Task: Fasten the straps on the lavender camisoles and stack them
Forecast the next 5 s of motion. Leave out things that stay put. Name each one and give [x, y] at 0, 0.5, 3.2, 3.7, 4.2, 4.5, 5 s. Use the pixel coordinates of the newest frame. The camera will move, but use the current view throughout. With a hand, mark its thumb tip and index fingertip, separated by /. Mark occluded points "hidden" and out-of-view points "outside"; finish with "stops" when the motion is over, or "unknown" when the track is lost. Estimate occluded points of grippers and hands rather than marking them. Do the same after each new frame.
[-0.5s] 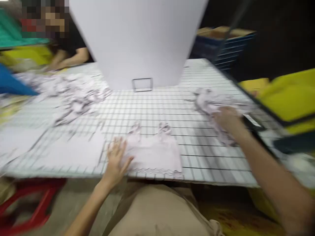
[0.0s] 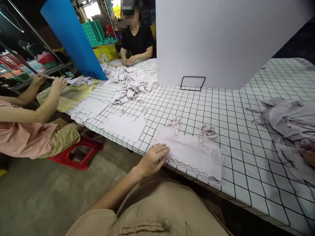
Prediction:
lavender camisole: hidden outside hidden hidden [248, 162] [311, 179] outside
lavender camisole: [124, 125] [124, 125] hidden hidden [154, 44] hidden hidden
left hand: [167, 158]/[172, 149] [192, 149]/[192, 143] unknown

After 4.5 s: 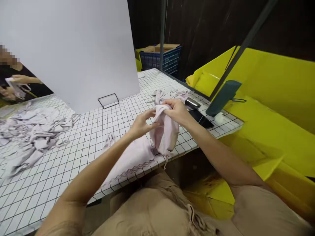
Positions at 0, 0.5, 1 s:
lavender camisole: [164, 130] [180, 138] [190, 160]
left hand: [159, 124]/[159, 114] [154, 124]/[149, 126] [174, 165]/[169, 152]
right hand: [164, 111]/[161, 110] [188, 119]/[190, 117] [188, 118]/[181, 111]

